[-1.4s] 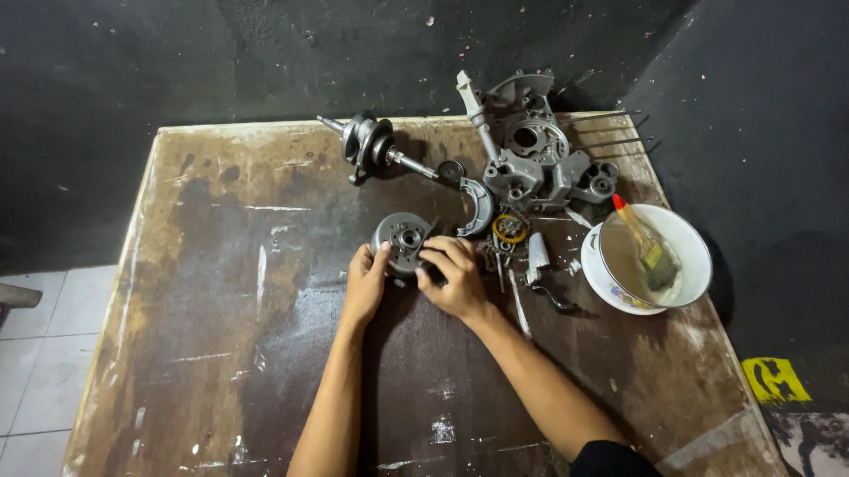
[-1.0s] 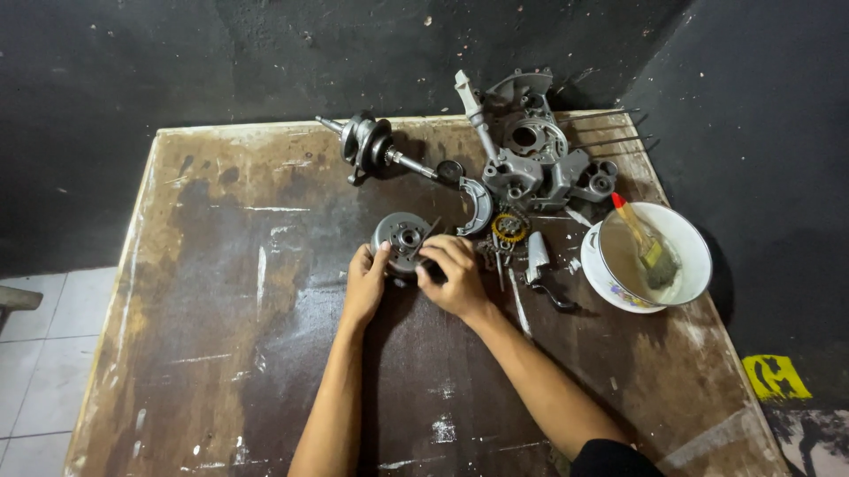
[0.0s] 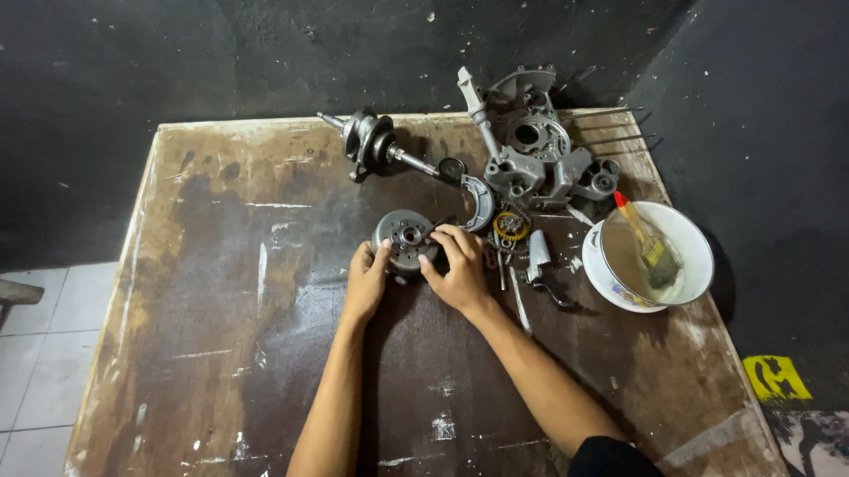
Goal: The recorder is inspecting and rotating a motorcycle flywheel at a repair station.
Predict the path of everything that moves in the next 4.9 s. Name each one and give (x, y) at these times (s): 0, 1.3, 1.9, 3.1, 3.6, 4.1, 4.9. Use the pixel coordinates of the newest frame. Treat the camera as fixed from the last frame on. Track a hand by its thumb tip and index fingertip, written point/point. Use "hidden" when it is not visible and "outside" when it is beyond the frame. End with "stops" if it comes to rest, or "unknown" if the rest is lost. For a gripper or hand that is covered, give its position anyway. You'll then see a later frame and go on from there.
thin dark hex key: (440, 225) (436, 228) (433, 228) (432, 229) (434, 226) (427, 226) (423, 231)
right hand: (422, 260)/(431, 241) (425, 258)/(434, 238) (422, 260)/(430, 240) (422, 260)/(428, 246) (412, 273)/(423, 251) (411, 282)/(423, 247) (418, 278)/(412, 259)

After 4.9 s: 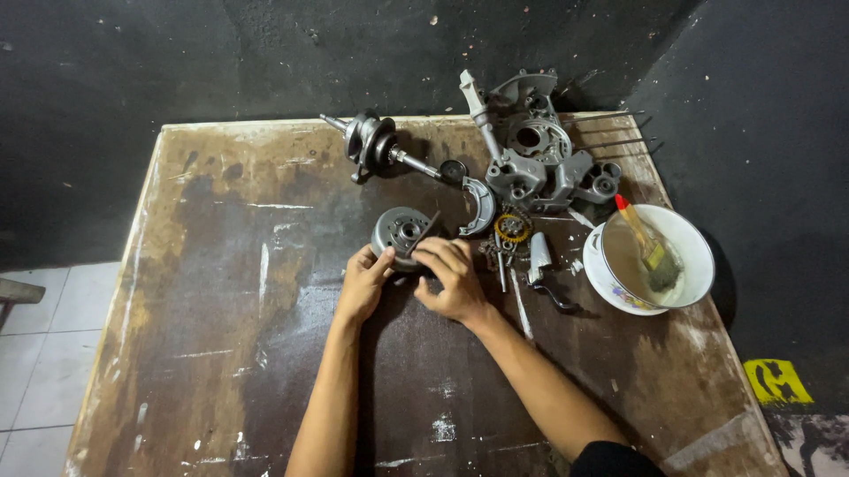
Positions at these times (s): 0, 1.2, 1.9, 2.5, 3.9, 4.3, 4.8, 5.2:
right hand: (421, 278)/(415, 259) (418, 276)/(418, 259) (421, 268)/(424, 254) (419, 268)/(423, 251) (420, 269)/(425, 254) (414, 276)/(419, 255) (424, 261)/(433, 241) (422, 263)/(429, 252)

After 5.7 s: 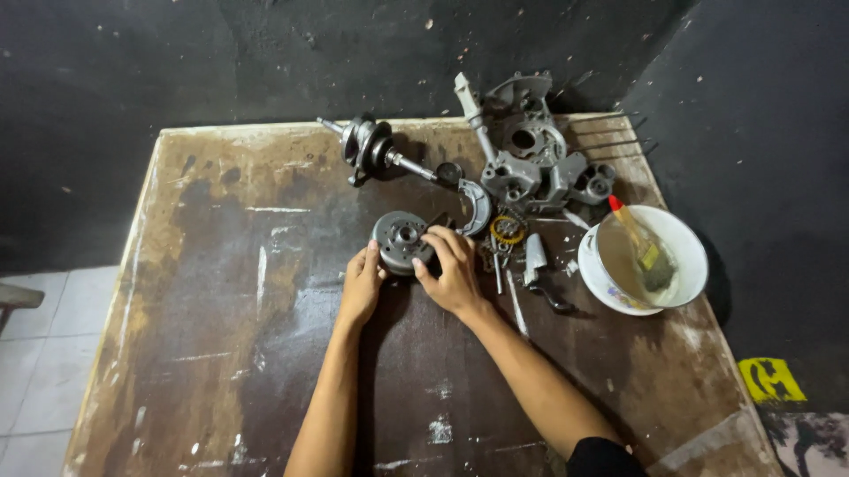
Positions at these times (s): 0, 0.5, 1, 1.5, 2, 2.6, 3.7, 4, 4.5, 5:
thin dark hex key: (435, 223) (431, 226) (427, 229) (426, 227) (420, 234) hidden hidden hidden (428, 231) hidden
right hand: (415, 263)/(426, 239) (404, 274)/(415, 254) (407, 272)/(417, 249) (406, 270)/(413, 251) (407, 271)/(411, 256) (402, 275)/(416, 252) (406, 277)/(413, 261) (405, 276)/(418, 252) (404, 275)/(411, 253) (403, 275)/(418, 246)

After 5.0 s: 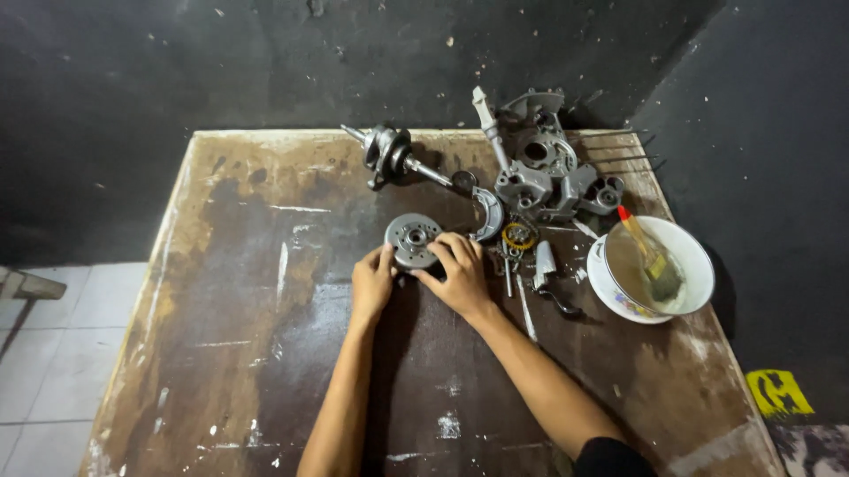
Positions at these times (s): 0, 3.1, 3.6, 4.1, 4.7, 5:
right hand: (416, 274)/(431, 247) (418, 281)/(431, 248) (416, 285)/(431, 251) (419, 281)/(424, 263) stops

